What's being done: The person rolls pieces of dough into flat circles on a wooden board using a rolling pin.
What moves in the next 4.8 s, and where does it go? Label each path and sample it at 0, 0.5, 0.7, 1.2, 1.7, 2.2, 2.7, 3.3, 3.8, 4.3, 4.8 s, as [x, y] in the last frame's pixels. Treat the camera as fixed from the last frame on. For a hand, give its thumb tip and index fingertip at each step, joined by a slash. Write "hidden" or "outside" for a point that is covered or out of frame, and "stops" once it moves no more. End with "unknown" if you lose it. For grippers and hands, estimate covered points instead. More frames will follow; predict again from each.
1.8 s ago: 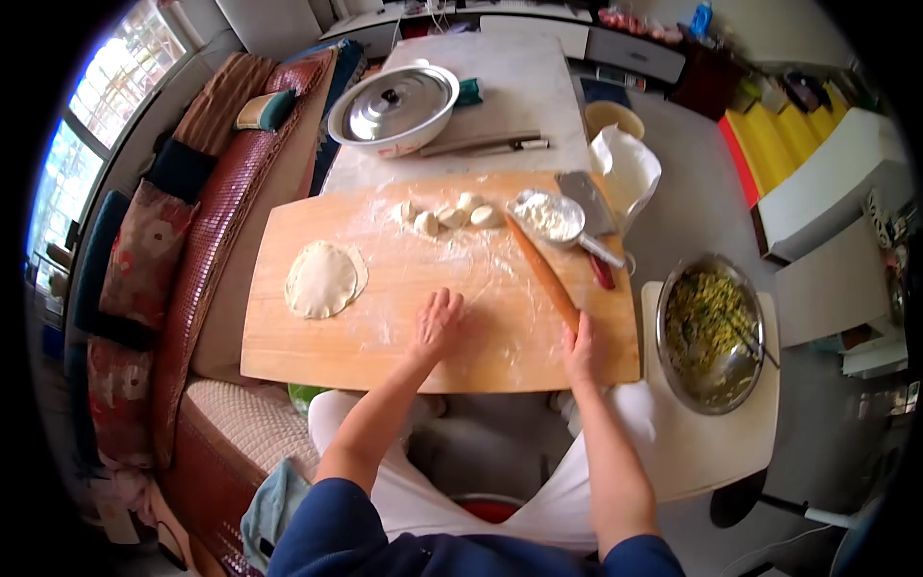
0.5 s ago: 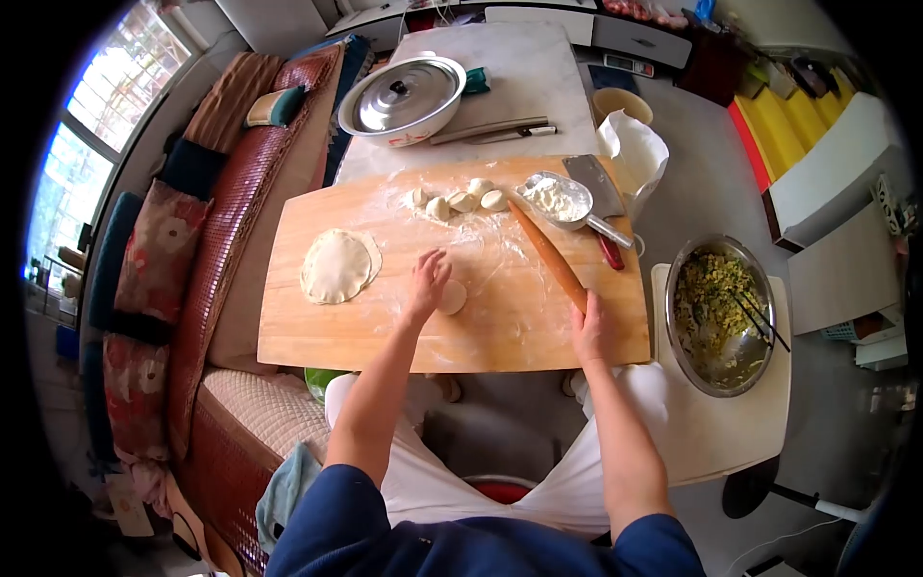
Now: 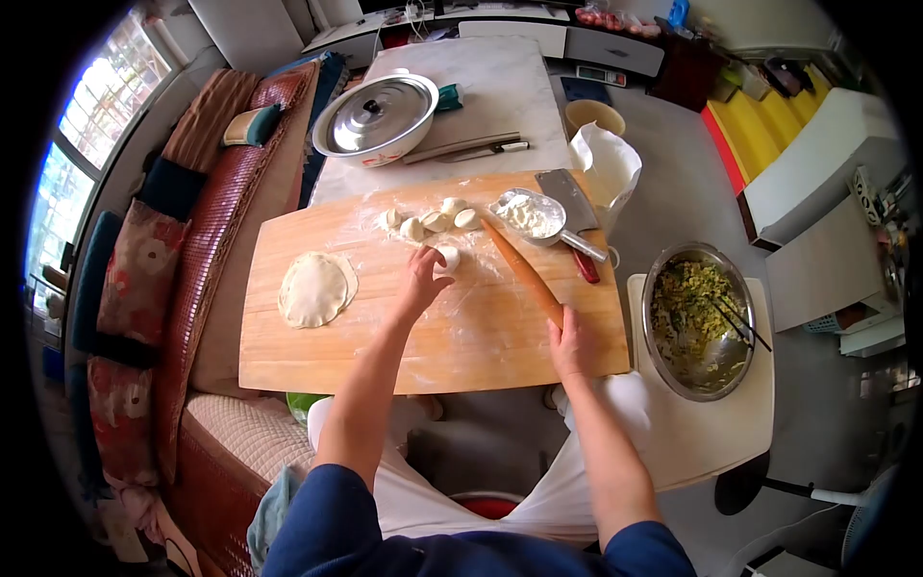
wooden rolling pin: [524, 273] [527, 281] [528, 281] [703, 303] hidden [654, 289] [537, 271] [539, 268] [537, 268] stops
flattened dough piece: [446, 260] hidden hidden hidden hidden hidden hidden [469, 327] [489, 304] [470, 331] [471, 312]
left hand: [445, 274]/[438, 261] [497, 295]/[496, 265] [475, 338]/[472, 311] [450, 296]/[447, 275] [444, 311]/[443, 296] [417, 327]/[402, 300] [476, 261]/[456, 235] [489, 309]/[480, 279] [509, 320]/[495, 284] [465, 330]/[458, 315] [482, 313]/[479, 291]
right hand: [550, 322]/[563, 307] [549, 322]/[563, 309] [550, 324]/[562, 312] [675, 358]/[679, 355] unknown

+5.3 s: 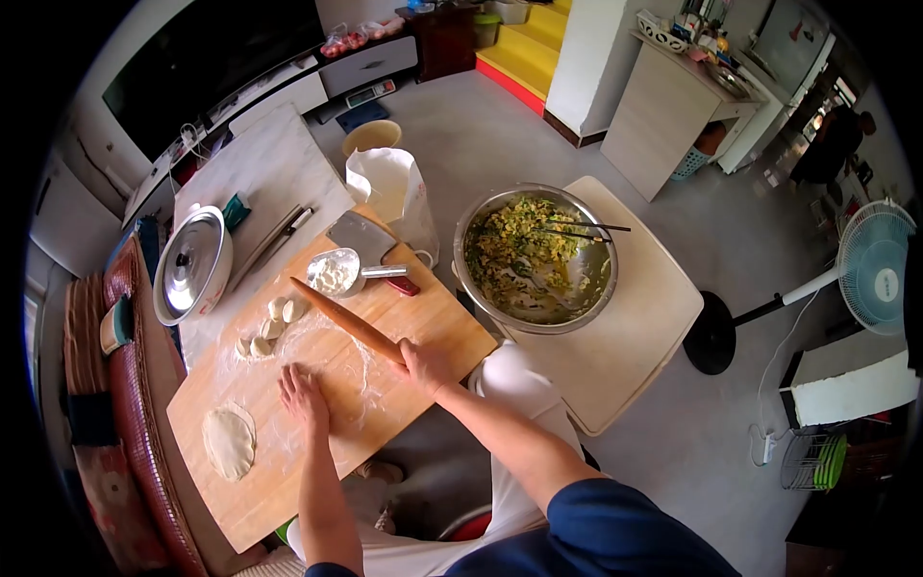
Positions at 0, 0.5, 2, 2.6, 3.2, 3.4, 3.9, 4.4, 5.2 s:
wooden rolling pin: [350, 322] [349, 322] [341, 405] [345, 365] [349, 364] [356, 405] [352, 402] [345, 399] [353, 399]
left hand: [314, 378]/[294, 365] [358, 375]/[338, 354] [312, 440]/[291, 428] [364, 423]/[342, 383] [336, 406]/[308, 385] [341, 436]/[308, 418] [341, 432]/[308, 410] [338, 430]/[305, 406] [350, 436]/[316, 412]
right hand: [391, 361]/[403, 352] [394, 362]/[405, 353] [389, 391]/[389, 372] [390, 368]/[391, 349] [393, 372]/[394, 353] [384, 389]/[370, 368] [376, 378]/[360, 368] [372, 372]/[360, 362] [381, 375]/[370, 365]

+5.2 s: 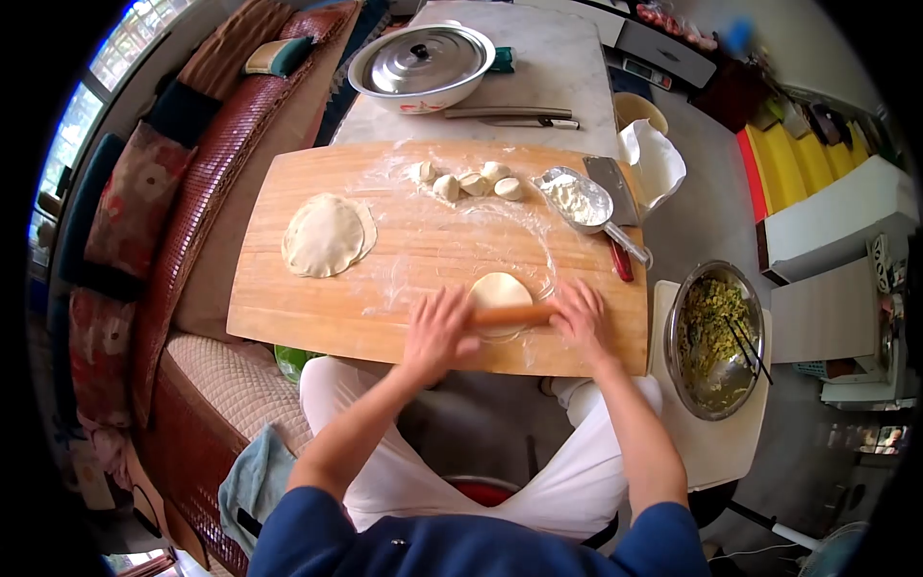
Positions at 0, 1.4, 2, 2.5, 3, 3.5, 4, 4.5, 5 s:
wooden rolling pin: [509, 314] [550, 244] [561, 239] [562, 238] [557, 240] [558, 241] [567, 235] [551, 254] [480, 275]
flattened dough piece: [499, 304] [501, 308] [511, 277] [486, 244] [463, 302] [470, 295] [545, 291] [473, 310] [466, 302]
left hand: [476, 342]/[467, 295] [465, 288]/[450, 261] [532, 280]/[522, 278] [530, 255]/[521, 223] [457, 291]/[436, 257] [463, 289]/[456, 277] [562, 289]/[554, 261] [476, 315]/[471, 273] [444, 303]/[419, 264]
right hand: [549, 317]/[547, 300] [574, 297]/[585, 287] [588, 295]/[596, 288] [588, 294]/[595, 288] [586, 293]/[593, 287] [584, 293]/[593, 286] [591, 292]/[598, 286] [579, 299]/[587, 289] [527, 280]/[523, 263]

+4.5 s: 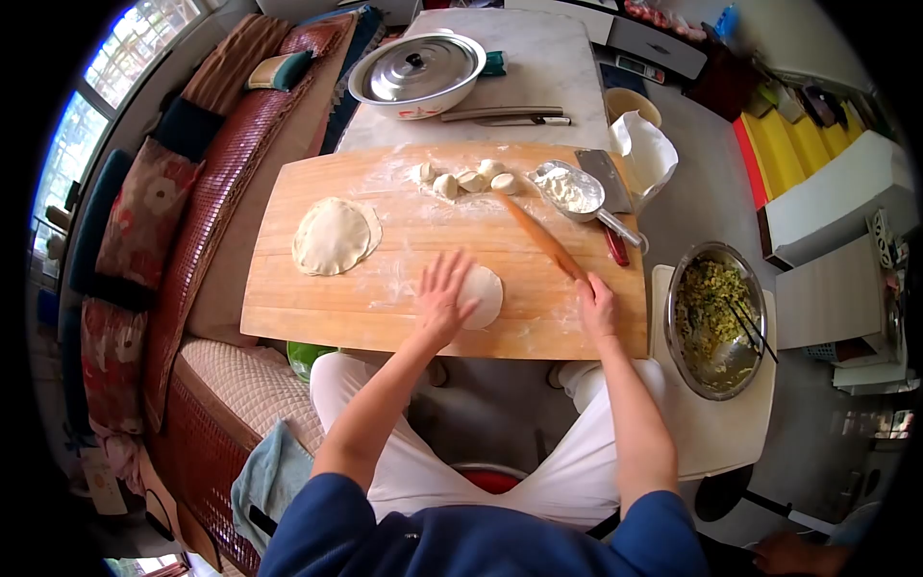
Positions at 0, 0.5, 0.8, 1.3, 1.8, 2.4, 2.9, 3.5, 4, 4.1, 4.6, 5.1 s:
wooden rolling pin: [547, 242] [479, 266] [485, 296] [483, 294] [477, 281] [489, 270] [493, 276] [514, 309] [548, 220] [547, 222] [547, 223] [520, 291]
flattened dough piece: [473, 297] [467, 292] [468, 297] [470, 291] [473, 292] [476, 287] [482, 284] [494, 282] [490, 275] [487, 278] [434, 230] [471, 316]
left hand: [476, 303]/[469, 262] [446, 293]/[422, 258] [458, 332]/[430, 287] [452, 319]/[426, 278] [442, 295]/[412, 260] [450, 281]/[426, 247] [459, 290]/[437, 255] [475, 322]/[466, 286] [530, 277]/[515, 243] [529, 287]/[517, 252] [474, 233]/[450, 204] [474, 337]/[467, 289]
right hand: [576, 284]/[583, 275] [525, 268]/[520, 253] [526, 287]/[520, 270] [526, 288]/[521, 272] [520, 279]/[513, 263] [531, 270]/[525, 255] [537, 275]/[533, 261] [550, 300]/[547, 280] [576, 269]/[586, 259] [577, 270]/[587, 259] [575, 268]/[586, 259] [561, 311]/[567, 292]

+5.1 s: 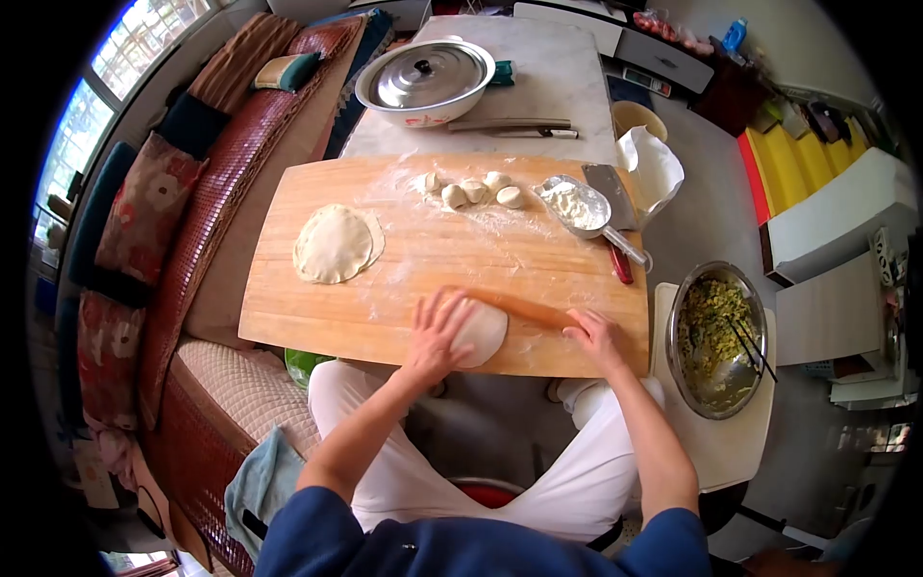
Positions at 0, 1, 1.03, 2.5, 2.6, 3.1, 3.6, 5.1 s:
wooden rolling pin: [524, 307] [504, 327] [505, 334] [502, 286] [503, 280] [503, 280] [499, 286] [505, 295]
flattened dough piece: [473, 332] [468, 312] [468, 311] [470, 301] [470, 299] [472, 296] [474, 294] [470, 308]
left hand: [476, 352]/[471, 304] [468, 357]/[447, 306] [471, 377]/[450, 323] [465, 299]/[442, 261] [468, 292]/[444, 255] [462, 292]/[442, 255] [460, 295]/[442, 262] [470, 325]/[449, 279]
right hand: [564, 329]/[571, 309] [548, 331]/[542, 312] [550, 338]/[543, 320] [541, 288]/[541, 269] [543, 286]/[542, 267] [541, 285]/[539, 268] [538, 295]/[535, 276] [545, 293]/[540, 271]

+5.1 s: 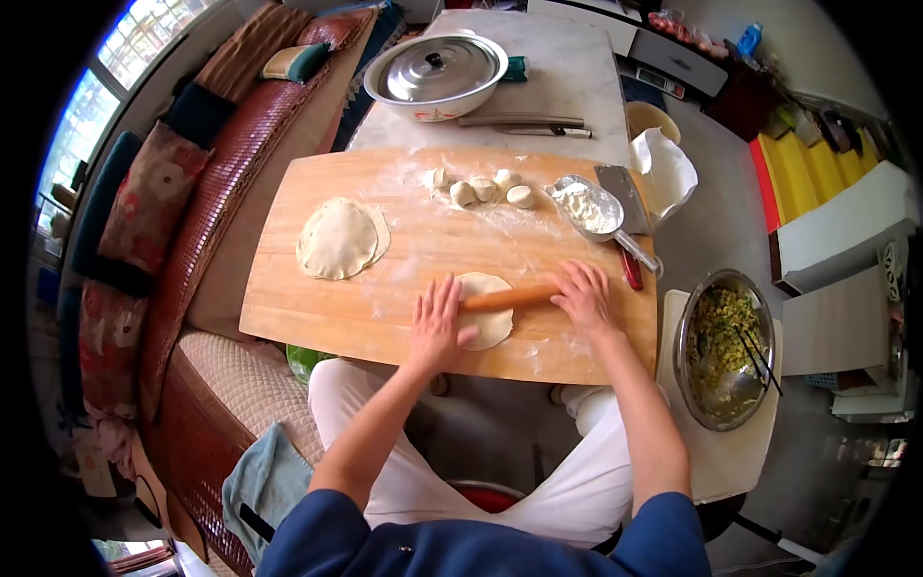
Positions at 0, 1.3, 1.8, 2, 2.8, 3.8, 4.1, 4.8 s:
wooden rolling pin: [512, 297] [512, 274] [512, 272] [532, 249] [515, 273] [537, 317] [522, 283] [536, 255]
left hand: [475, 328]/[455, 280] [478, 298]/[454, 251] [472, 273]/[443, 237] [487, 280]/[459, 247] unknown
right hand: [553, 297]/[549, 274] [558, 281]/[557, 261] [548, 286]/[544, 259] [568, 283]/[573, 262] [559, 283]/[555, 262] [579, 336]/[581, 311] [562, 296]/[560, 268] [570, 289]/[575, 265]

